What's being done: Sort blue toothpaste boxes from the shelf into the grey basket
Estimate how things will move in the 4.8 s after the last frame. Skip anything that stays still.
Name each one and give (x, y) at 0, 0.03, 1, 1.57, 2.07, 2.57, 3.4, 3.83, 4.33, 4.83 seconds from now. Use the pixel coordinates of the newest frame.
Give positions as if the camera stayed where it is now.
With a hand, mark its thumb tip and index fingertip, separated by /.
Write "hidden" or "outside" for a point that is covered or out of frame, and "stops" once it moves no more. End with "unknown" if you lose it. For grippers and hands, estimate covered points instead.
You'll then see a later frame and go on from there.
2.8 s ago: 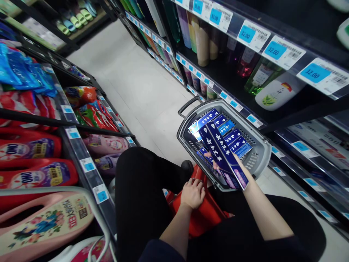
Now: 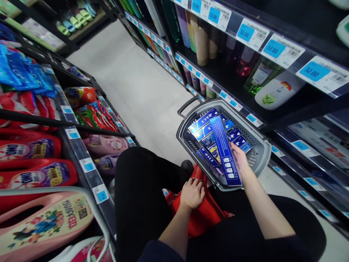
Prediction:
dark blue toothpaste box: (225, 151) (225, 151) (229, 158) (227, 157) (227, 156) (226, 155) (220, 159) (210, 161) stops
right hand: (228, 143)/(217, 144) (229, 142)/(217, 144) (230, 146)/(212, 149) (229, 145)/(212, 152) unknown

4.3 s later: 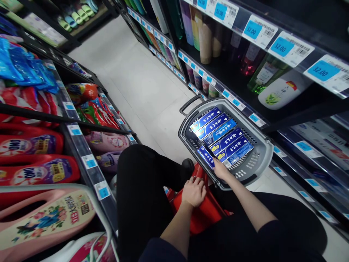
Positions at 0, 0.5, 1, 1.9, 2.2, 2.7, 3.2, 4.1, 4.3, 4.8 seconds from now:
dark blue toothpaste box: hidden outside outside (274, 156) (247, 166) (243, 169) (240, 165) (239, 160) (241, 158) (246, 157)
right hand: (214, 167)/(212, 158) (231, 144)/(230, 141) outside (292, 149)/(267, 144) (255, 154)/(238, 148) (252, 158)/(234, 152) (248, 154)/(229, 150) (249, 149)/(232, 150) (251, 148)/(236, 147) (248, 148)/(242, 147)

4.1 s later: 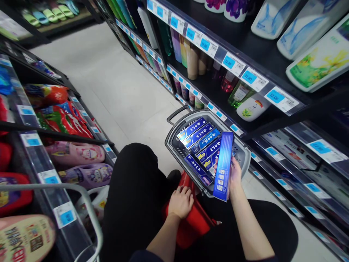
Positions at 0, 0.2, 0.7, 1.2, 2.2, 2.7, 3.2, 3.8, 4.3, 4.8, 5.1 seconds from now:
dark blue toothpaste box: (224, 166) (225, 165) (229, 164) (226, 163) (222, 165) (233, 162) (223, 172) (218, 169) (213, 174) (203, 175) (198, 169)
right hand: (231, 156)/(217, 157) (233, 155)/(221, 155) (231, 155)/(226, 154) (226, 156)/(225, 150) (225, 158)/(217, 159) (241, 151)/(227, 152) (229, 161)/(215, 163) (214, 162)/(216, 155) (211, 173)/(209, 158) (201, 176)/(202, 163) (198, 174)/(200, 163)

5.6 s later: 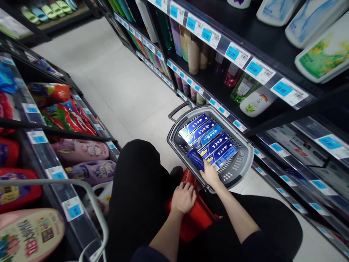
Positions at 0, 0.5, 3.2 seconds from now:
dark blue toothpaste box: (200, 165) hidden (228, 233)
left hand: (194, 191)/(194, 190) (194, 191)/(194, 191) (231, 215)/(226, 199)

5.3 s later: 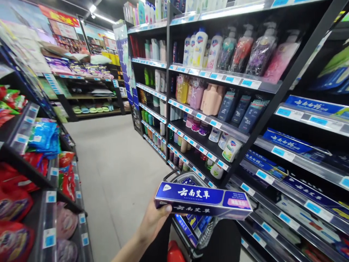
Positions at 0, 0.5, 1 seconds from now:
dark blue toothpaste box: (203, 201) (197, 185) (209, 187)
left hand: (173, 205)/(177, 186) (168, 198)/(168, 180) (176, 190)/(178, 177)

